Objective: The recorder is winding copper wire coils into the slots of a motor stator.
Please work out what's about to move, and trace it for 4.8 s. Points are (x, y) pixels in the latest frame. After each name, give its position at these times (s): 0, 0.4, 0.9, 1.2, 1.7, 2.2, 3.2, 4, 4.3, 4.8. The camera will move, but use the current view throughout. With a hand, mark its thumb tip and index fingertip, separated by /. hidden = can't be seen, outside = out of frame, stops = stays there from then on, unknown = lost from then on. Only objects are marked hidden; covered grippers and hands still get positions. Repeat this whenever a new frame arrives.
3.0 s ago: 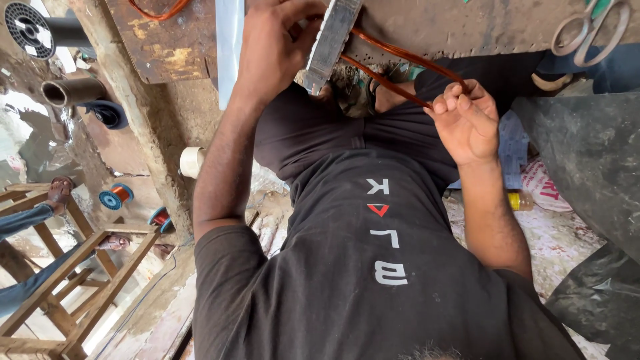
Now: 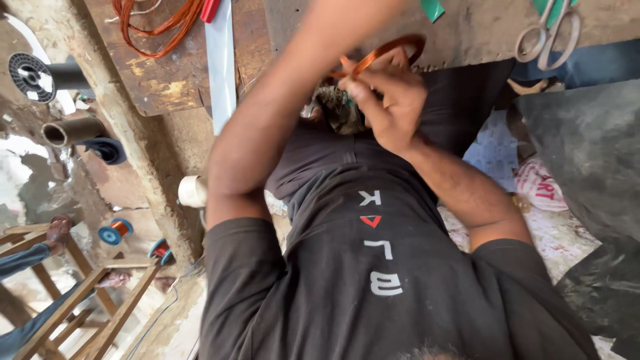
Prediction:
copper wire coil: (385, 54) (358, 69) (357, 63) (357, 64) (357, 61) (349, 59) (341, 57) (340, 56) (342, 62) (347, 58)
right hand: (362, 77)/(359, 59) (332, 92)/(332, 87) (328, 92)/(328, 86) (330, 93)/(328, 86) (329, 93)/(330, 85) (329, 94)/(332, 88) (332, 94)/(328, 89) (336, 98)/(327, 91) (335, 105)/(327, 92) (341, 105)/(335, 80)

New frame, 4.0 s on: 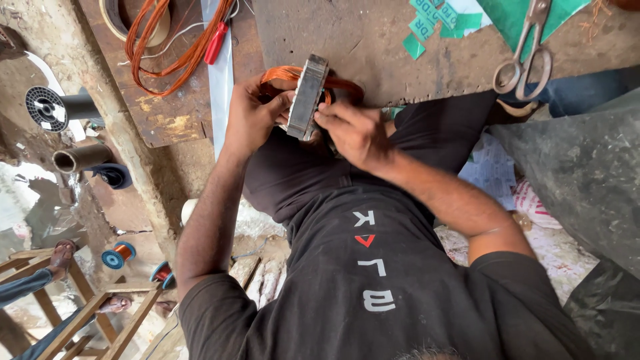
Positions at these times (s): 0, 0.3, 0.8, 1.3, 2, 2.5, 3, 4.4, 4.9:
copper wire coil: (330, 83) (332, 88) (337, 85) (336, 94) (335, 110) (341, 107) (333, 108) (328, 105) (344, 111)
left hand: (291, 91)/(295, 82) (294, 92)/(296, 86) (293, 92)/(296, 88) (287, 100)/(285, 93) (301, 92)/(312, 84) (306, 87)/(308, 82) (304, 91)/(305, 78) (295, 81)/(301, 68) (295, 82)/(294, 69)
right hand: (327, 120)/(318, 114) (326, 127)/(318, 116) (331, 127)/(326, 104) (354, 108)/(363, 80) (336, 97)/(337, 91) (355, 99)/(353, 92) (342, 96)/(335, 88) (336, 90)/(333, 87) (362, 99)/(362, 96)

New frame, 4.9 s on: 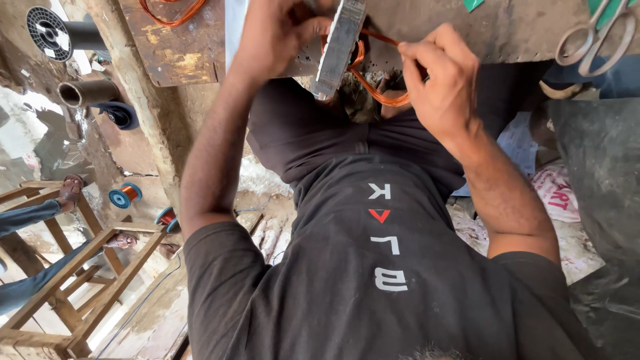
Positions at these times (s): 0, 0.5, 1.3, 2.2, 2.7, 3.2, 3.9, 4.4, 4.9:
metal motor stator: (339, 46) (342, 47) (339, 48) (326, 54) (325, 47) (343, 52) (345, 43) stops
copper wire coil: (380, 66) (367, 38) (378, 75) (385, 53) (382, 6) (363, 71) (367, 39) (371, 34) (369, 31)
left hand: (327, 24)/(327, 7) (329, 34)/(328, 23) (333, 31)/(323, 27) (342, 33)/outside (347, 27)/outside (358, 39)/(373, 4) (331, 32)/(322, 15) (330, 34)/(330, 30) (352, 55)/(356, 41)
right hand: (404, 53)/(405, 49) (365, 72)/(359, 62) (402, 102)/(395, 89) (434, 80)/(416, 68) (424, 39)/outside (376, 106)/(367, 98) (358, 75)/(360, 68) (357, 70)/(359, 61) (357, 65)/(352, 55)

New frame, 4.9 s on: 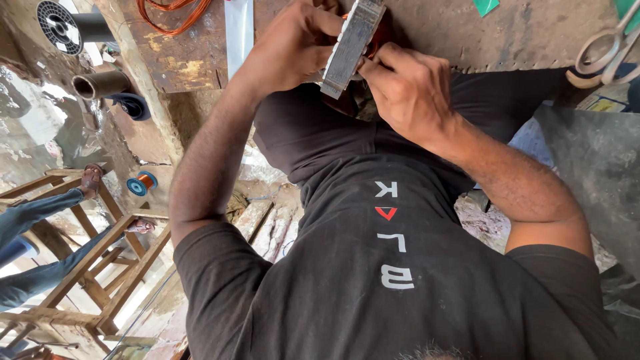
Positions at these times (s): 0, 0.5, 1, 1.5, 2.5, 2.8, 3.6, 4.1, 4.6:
copper wire coil: (377, 36) (382, 37) (378, 36) (376, 38) (341, 31) (332, 36) (339, 34) (376, 52) (386, 61)
left hand: (359, 62)/(364, 46) (346, 49)/(348, 37) (348, 51)/(346, 46) (338, 55)/(343, 42) (330, 47)/(335, 39) (327, 47)/(322, 42) (337, 52)/(328, 38) (334, 50)/(338, 31) (346, 44)/(354, 10)
right hand: (364, 71)/(359, 61) (364, 70)/(368, 61) (362, 73)/(364, 64) (361, 72)/(366, 66) (362, 74)/(366, 66) (357, 80)/(368, 57) (363, 75)/(361, 71) (371, 79)/(368, 75) unknown

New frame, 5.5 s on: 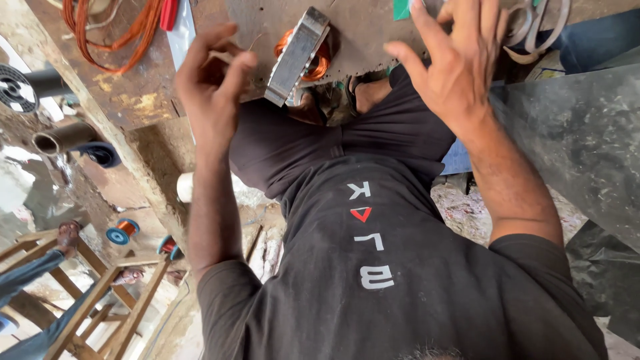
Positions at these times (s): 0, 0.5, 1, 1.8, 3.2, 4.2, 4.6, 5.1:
small insulation paper piece: (416, 5) (381, 105) (362, 126) hidden hidden hidden hidden hidden
left hand: (250, 59)/(233, 31) (362, 123)/(354, 98) (354, 130)/(355, 120) (257, 47)/(258, 47) (285, 52)/(280, 49) (278, 71)/(282, 22) (270, 60)/(275, 18) (277, 52)/(279, 14)
right hand: (400, 47)/(418, 9) (393, 100)/(399, 94) (365, 128)/(369, 118) (316, 84)/(317, 75) (314, 83)/(312, 76) (315, 55)/(319, 37) (320, 49)/(323, 32) (323, 41)/(321, 35)

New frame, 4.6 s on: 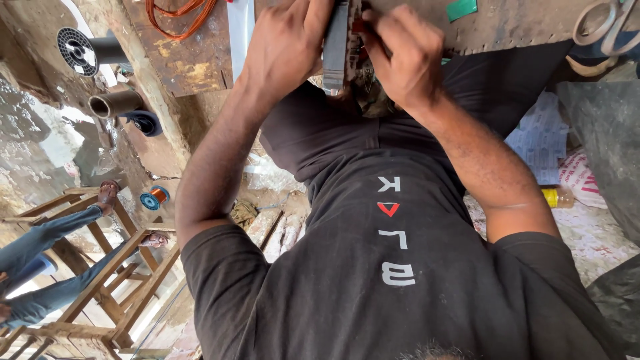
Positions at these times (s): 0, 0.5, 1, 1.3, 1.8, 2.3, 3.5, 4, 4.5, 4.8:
copper wire coil: (359, 28) (367, 41) (366, 36) (363, 36) (363, 29) (360, 30) (361, 34) (362, 45) (367, 43) (366, 41)
left hand: (313, 37)/outside (323, 28)/outside (321, 27)/outside (314, 17)/outside (320, 17)/(325, 6) (329, 33)/(340, 40) (336, 19)/(340, 41) (340, 39)/(339, 25) (339, 38)/(342, 11) (339, 40)/(340, 18)
right hand: (368, 29)/(374, 11) (373, 20)/(372, 13) (366, 31)/(370, 15) (364, 29)/(365, 8) (380, 16)/(371, 8) (389, 29)/(381, 25) (388, 61)/(378, 51) (367, 35)/(370, 26) (376, 26)/(383, 29) (374, 20)/(384, 28)

